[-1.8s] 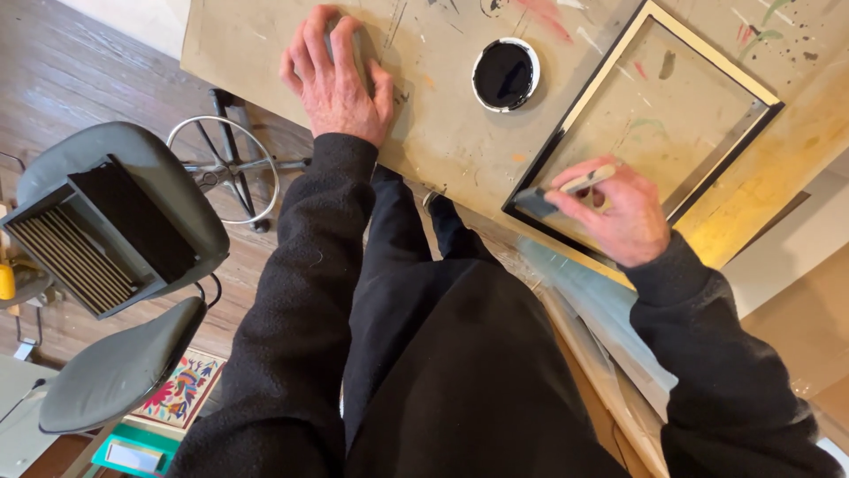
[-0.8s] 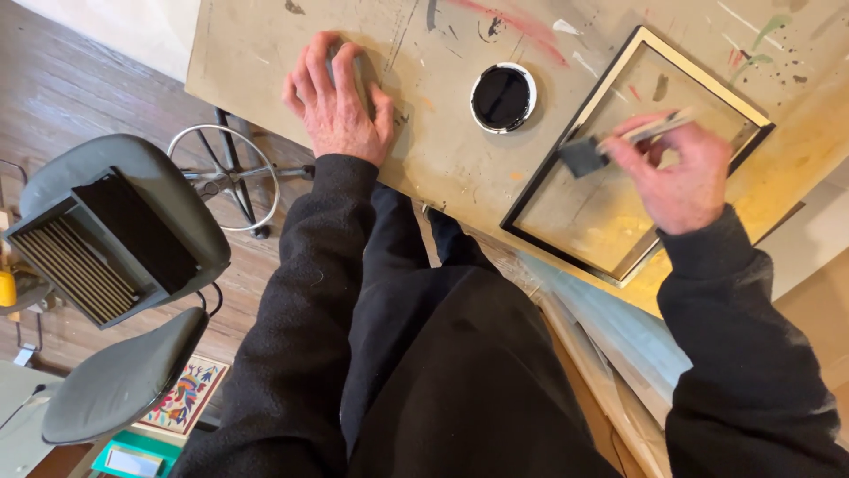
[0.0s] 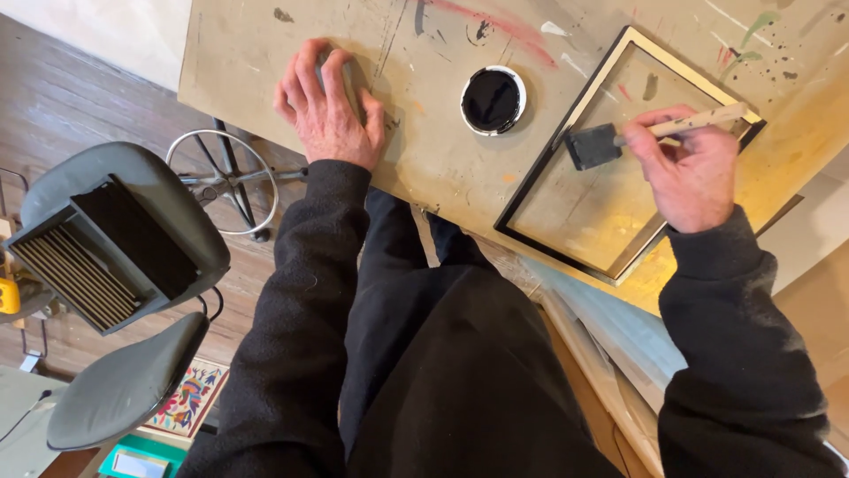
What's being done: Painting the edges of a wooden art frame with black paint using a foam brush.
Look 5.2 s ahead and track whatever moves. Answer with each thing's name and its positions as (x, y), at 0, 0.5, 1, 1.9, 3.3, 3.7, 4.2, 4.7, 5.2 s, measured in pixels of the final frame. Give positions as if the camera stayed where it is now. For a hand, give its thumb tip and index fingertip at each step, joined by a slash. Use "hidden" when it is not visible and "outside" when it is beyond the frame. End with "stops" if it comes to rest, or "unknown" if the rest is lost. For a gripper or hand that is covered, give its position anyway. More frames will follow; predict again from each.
foam brush with wooden handle: (643, 134) (617, 148) (633, 127) (683, 65) (693, 44) (713, 30) (708, 27) (738, 26) (672, 73)
right hand: (628, 136)/(633, 132) (616, 138)/(617, 135) (617, 132)/(618, 133) (669, 72)/(669, 75) (685, 31)/(686, 37) (706, 16)/(707, 24) (703, 22)/(704, 28) (725, 14)/(716, 23) (660, 66)/(665, 70)

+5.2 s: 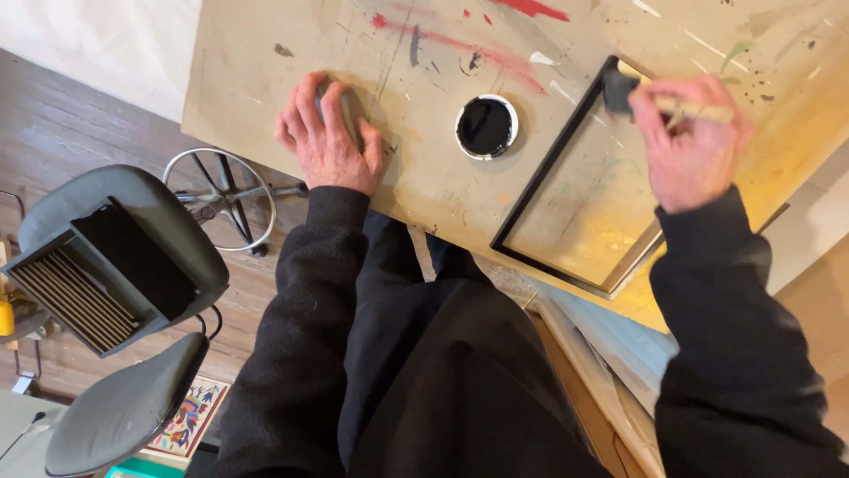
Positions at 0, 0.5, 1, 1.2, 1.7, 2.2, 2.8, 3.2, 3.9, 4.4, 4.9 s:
foam brush with wooden handle: (659, 102) (630, 137) (590, 181) (621, 151) (568, 223) (551, 249) (535, 261) (533, 284) (543, 108) (553, 130) (584, 168)
right hand: (647, 96)/(652, 99) (623, 123)/(627, 118) (586, 175)/(590, 160) (598, 166)/(602, 153) (552, 233)/(552, 219) (535, 264)/(534, 249) (531, 270)/(521, 255) (531, 290)/(524, 272) (524, 107)/(528, 106) (536, 127)/(540, 124) (580, 163)/(582, 158)

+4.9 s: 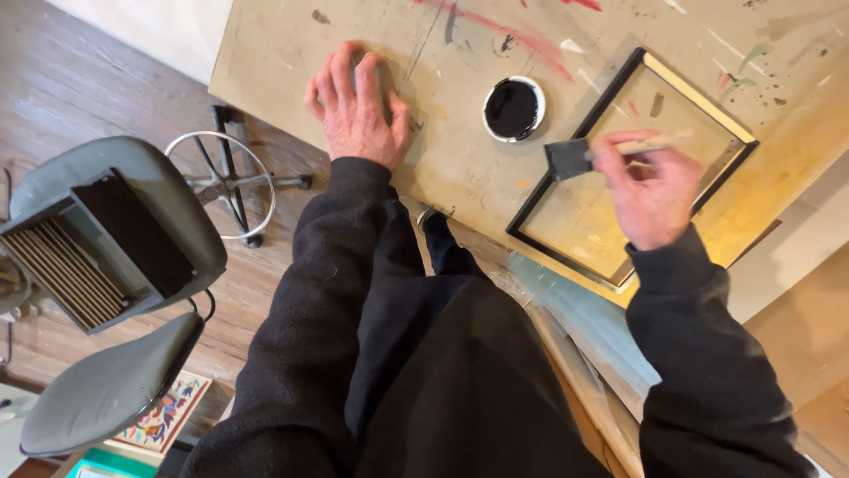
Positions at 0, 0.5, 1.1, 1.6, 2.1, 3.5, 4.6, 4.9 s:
foam brush with wooden handle: (612, 151) (741, 66) (741, 68) (743, 73) (730, 74) (741, 147) (698, 140) (707, 143)
left hand: (393, 101)/(374, 60) (391, 105)/(380, 62) (392, 104)/(380, 59) (391, 102)/(381, 57) (395, 97)/(383, 48) (394, 41)/outside (390, 33)/outside (391, 33)/outside
right hand: (608, 145)/(610, 142) (739, 58)/(734, 68) (735, 56)/(731, 66) (729, 61)/(725, 69) (725, 59)/(722, 66) (731, 135)/(696, 154) (708, 127)/(690, 131) (714, 130)/(692, 135)

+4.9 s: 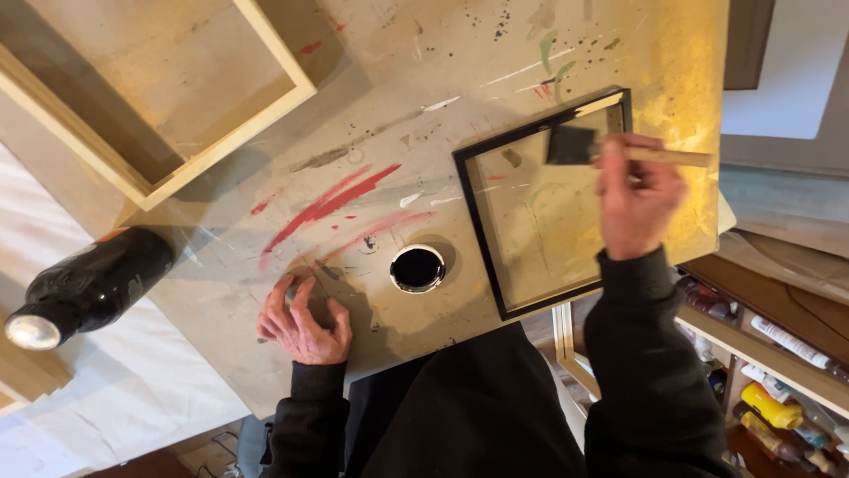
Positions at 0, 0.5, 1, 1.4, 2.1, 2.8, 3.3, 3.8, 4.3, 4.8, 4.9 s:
foam brush with wooden handle: (621, 153) (613, 150) (703, 131) (704, 130) (698, 138) (670, 136) (661, 146) (664, 143) (678, 143) (581, 170) (606, 170)
right hand: (616, 141)/(603, 150) (612, 137)/(598, 149) (700, 115)/(685, 127) (701, 113)/(678, 134) (688, 121)/(683, 123) (663, 123)/(659, 127) (656, 128)/(655, 129) (651, 131)/(651, 129) (653, 130)/(658, 126) (576, 165)/(586, 155) (596, 160)/(605, 153)

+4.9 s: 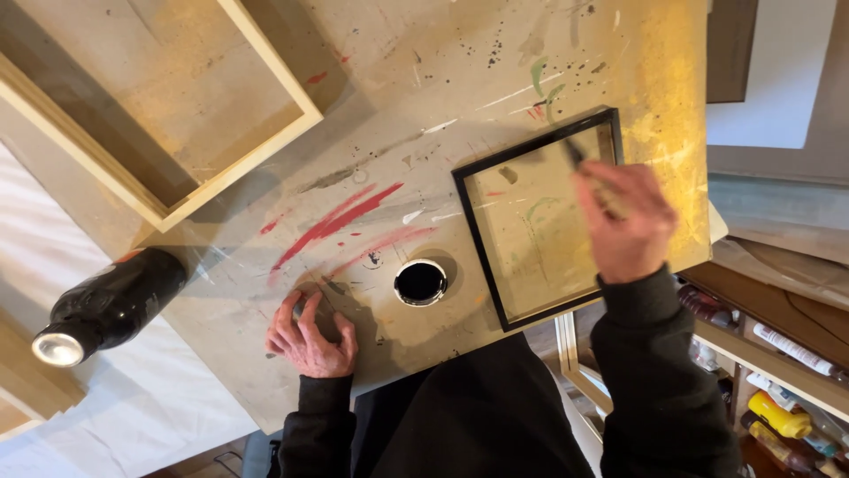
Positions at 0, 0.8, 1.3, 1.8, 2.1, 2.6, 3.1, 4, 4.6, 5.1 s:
foam brush with wooden handle: (594, 183) (568, 186) (559, 186) (596, 172) (546, 159) (710, 198) (823, 264) (763, 276) (722, 338) (758, 341)
left hand: (336, 314)/(315, 293) (339, 314)/(317, 293) (340, 314)/(319, 292) (344, 315)/(323, 293) (345, 317)/(323, 297) (369, 329)/(344, 312) (534, 363)/(530, 356) (550, 324)/(534, 313) (581, 339)/(584, 314) (598, 209)/(577, 172)
right hand: (584, 173)/(592, 167) (554, 180)/(560, 168) (538, 187)/(545, 174) (585, 170)/(577, 168) (538, 157)/(531, 154) (714, 192)/(703, 187) (811, 265)/(811, 254) (740, 279)/(725, 276) (715, 339)/(708, 332) (744, 343)/(739, 334)

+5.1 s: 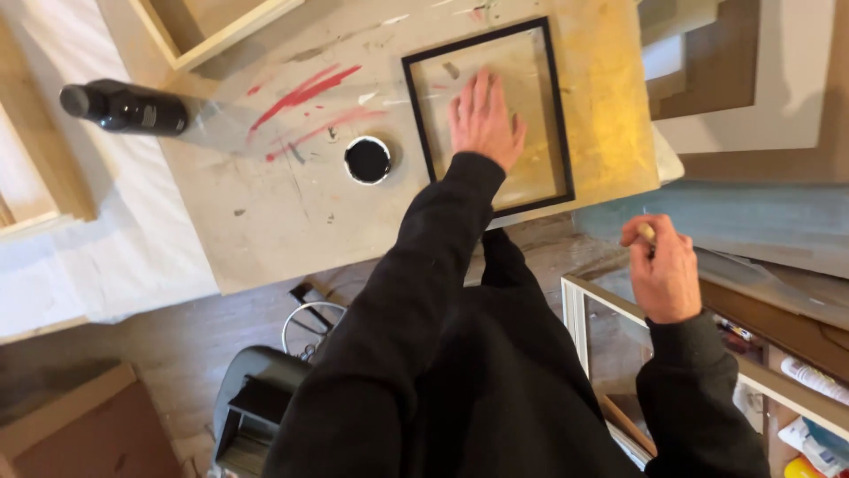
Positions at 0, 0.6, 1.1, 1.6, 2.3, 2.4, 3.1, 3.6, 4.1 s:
foam brush with wooden handle: (647, 236) (688, 175) (727, 163) (770, 140) (770, 67) (772, 46) (685, 151) (657, 118) (637, 88)
black-painted wooden frame: (491, 126) (491, 126) (499, 37) outside outside stops
unpainted light wooden frame: (212, 13) (212, 13) (212, 13) (212, 13) (212, 13) (212, 13) (212, 13) outside outside
left hand: (515, 121)/(494, 80) (533, 98)/(496, 57) outside outside outside outside (267, 15)/outside (226, 5)/outside outside
right hand: (637, 241)/(630, 230) (674, 177)/(664, 172) (711, 162)/(700, 158) (748, 143)/(738, 136) (750, 64)/(738, 73) (758, 53)/(751, 60) (692, 140)/(682, 128) (682, 116)/(658, 119) (656, 76)/(635, 85)

